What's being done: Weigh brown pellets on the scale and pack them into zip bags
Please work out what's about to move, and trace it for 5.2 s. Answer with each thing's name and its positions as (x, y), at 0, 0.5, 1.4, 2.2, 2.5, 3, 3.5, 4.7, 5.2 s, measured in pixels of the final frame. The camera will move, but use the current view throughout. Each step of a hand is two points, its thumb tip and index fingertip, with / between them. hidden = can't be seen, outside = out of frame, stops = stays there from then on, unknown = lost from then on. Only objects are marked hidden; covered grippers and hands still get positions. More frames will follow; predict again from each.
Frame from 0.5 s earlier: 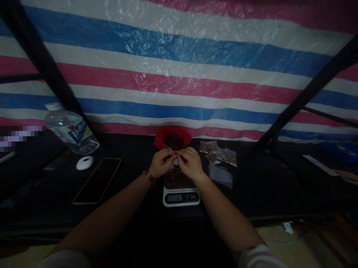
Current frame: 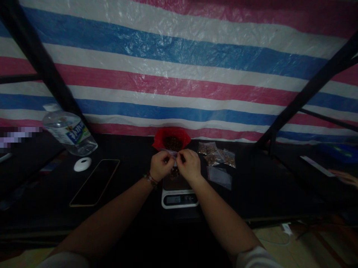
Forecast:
small clear zip bag: (173, 158) (173, 160) (171, 159) (169, 157) (171, 159) (172, 160) (173, 160) (171, 159) (162, 150)
small clear measuring cup: hidden hidden hidden (187, 161) (186, 159) (182, 158) (184, 158) (183, 159) (195, 150)
left hand: (172, 157)/(171, 162) (174, 159)/(173, 162) (174, 168)/(177, 149) (174, 167)/(172, 149) (176, 168)/(175, 154) (179, 166)/(175, 154) (180, 166)/(176, 155) (179, 163)/(176, 155) (168, 152)/(165, 144)
right hand: (179, 155)/(177, 155) (177, 157)/(170, 153) (171, 163)/(171, 156) (184, 170)/(182, 156) (184, 164)/(182, 155) (182, 164)/(181, 150) (182, 163)/(182, 155) (183, 163)/(179, 149) (193, 154)/(195, 146)

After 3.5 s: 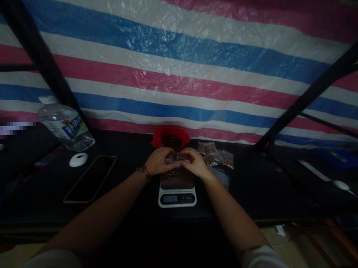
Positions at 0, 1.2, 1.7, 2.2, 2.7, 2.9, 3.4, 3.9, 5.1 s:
small clear zip bag: (171, 159) (170, 158) (160, 149) (161, 149) (162, 149) (162, 149) (163, 151) (162, 152) (160, 148)
small clear measuring cup: (182, 157) (182, 158) (194, 150) (193, 152) stops
small heap of brown pellets: (171, 173) (171, 173) (171, 173) (171, 173) (171, 173) (170, 170) (172, 167) (162, 149) hidden
left hand: (178, 166)/(175, 154) (177, 163)/(175, 154) (167, 150)/(164, 143) (168, 153)/(165, 148) (168, 153)/(166, 147) (168, 153)/(166, 148) (168, 155)/(168, 149) (169, 156)/(168, 147) (166, 151)/(165, 146)
right hand: (181, 162)/(181, 155) (181, 162)/(178, 148) (192, 154)/(194, 145) (186, 161)/(182, 158) (167, 180)/(167, 170) (169, 173)/(166, 171) (175, 169)/(173, 170) (164, 147)/(162, 147) (170, 169)/(169, 171)

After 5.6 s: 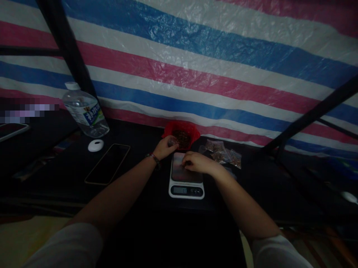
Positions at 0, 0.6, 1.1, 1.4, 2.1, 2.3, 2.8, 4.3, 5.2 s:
small clear zip bag: (172, 141) (175, 145) (174, 146) (175, 145) (178, 147) (178, 149) (186, 148) (190, 156) (189, 157)
left hand: (178, 145)/(177, 141) (180, 151)/(180, 143) (180, 150)/(179, 145) (179, 149)/(179, 143) (182, 153)/(182, 143) (183, 154)/(185, 144) (189, 160)/(187, 136) (188, 152)/(188, 150) (187, 150)/(186, 150)
right hand: (187, 167)/(183, 167) (188, 151)/(183, 151) (177, 146)/(172, 145) (183, 142)/(177, 143) (187, 151)/(183, 149) (181, 148)/(178, 148) (196, 144)/(193, 145) (196, 150)/(194, 150) (195, 151)/(194, 151)

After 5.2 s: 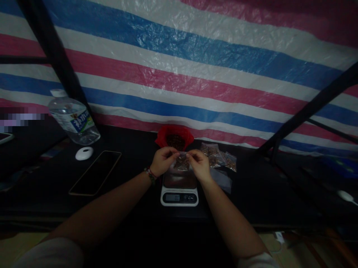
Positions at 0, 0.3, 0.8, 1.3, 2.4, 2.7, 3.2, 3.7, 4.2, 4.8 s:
small clear zip bag: (181, 162) (182, 164) (182, 166) (182, 165) (183, 154) (223, 137) (249, 147) (230, 156) stops
left hand: (179, 155)/(178, 155) (180, 156)/(179, 156) (182, 158)/(181, 159) (181, 158)/(180, 158) (175, 150)/(174, 150) (170, 146)/(170, 145) (168, 145)/(169, 144) (169, 146)/(170, 146) (170, 147)/(171, 147) (165, 149)/(172, 145)
right hand: (187, 155)/(187, 155) (187, 157)/(186, 158) (185, 158)/(184, 160) (185, 158)/(185, 159) (183, 158)/(183, 151) (221, 141)/(222, 139) (249, 147)/(251, 146) (229, 160)/(230, 151) (233, 158)/(234, 150) (193, 152)/(195, 142)

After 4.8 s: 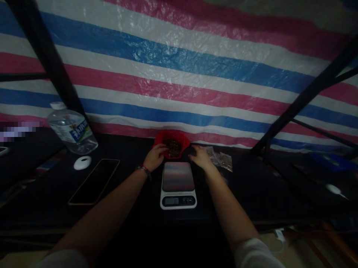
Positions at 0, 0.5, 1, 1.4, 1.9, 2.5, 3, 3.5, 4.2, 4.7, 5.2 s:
small clear measuring cup: (192, 156) (192, 156) (195, 157) (189, 149) (177, 149) (176, 149) (173, 150) (174, 148) (174, 148) (174, 150) (183, 154)
left hand: (162, 154)/(170, 150) (165, 155)/(168, 156) (165, 155)/(167, 156) (159, 151)/(165, 147) (172, 146)/(174, 146) (169, 148)/(176, 148) (173, 153)/(172, 152) (173, 147)/(176, 145) (170, 143)/(174, 140) (172, 152)/(172, 144) (164, 152)/(171, 147)
right hand: (190, 155)/(191, 146) (198, 154)/(198, 149) (196, 161)/(197, 151) (187, 151)/(187, 144) (177, 152)/(176, 151) (179, 150)/(177, 149) (177, 151)/(174, 150) (174, 152)/(172, 148) (174, 152)/(173, 143) (174, 153)/(172, 141) (180, 158)/(180, 150)

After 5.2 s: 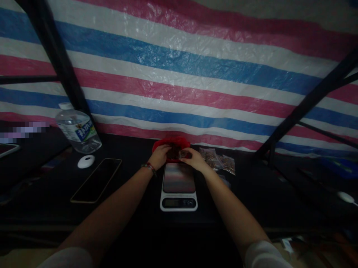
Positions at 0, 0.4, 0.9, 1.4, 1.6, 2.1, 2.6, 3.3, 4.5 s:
small clear measuring cup: (184, 156) (185, 168) stops
handful of brown pellets: hidden hidden hidden hidden hidden hidden hidden (177, 152) (178, 169)
left hand: (165, 153)/(173, 148) (169, 154)/(172, 154) (171, 152)/(171, 148) (173, 155)/(172, 153) (174, 156)/(173, 152) (175, 156)/(177, 154) (179, 159)/(181, 158) (177, 157)/(179, 156) (179, 174)/(178, 174)
right hand: (182, 159)/(182, 152) (185, 176)/(181, 165) (192, 153)/(192, 159) (193, 150)/(194, 157) (193, 149)/(194, 156) (192, 150)/(192, 156) stops

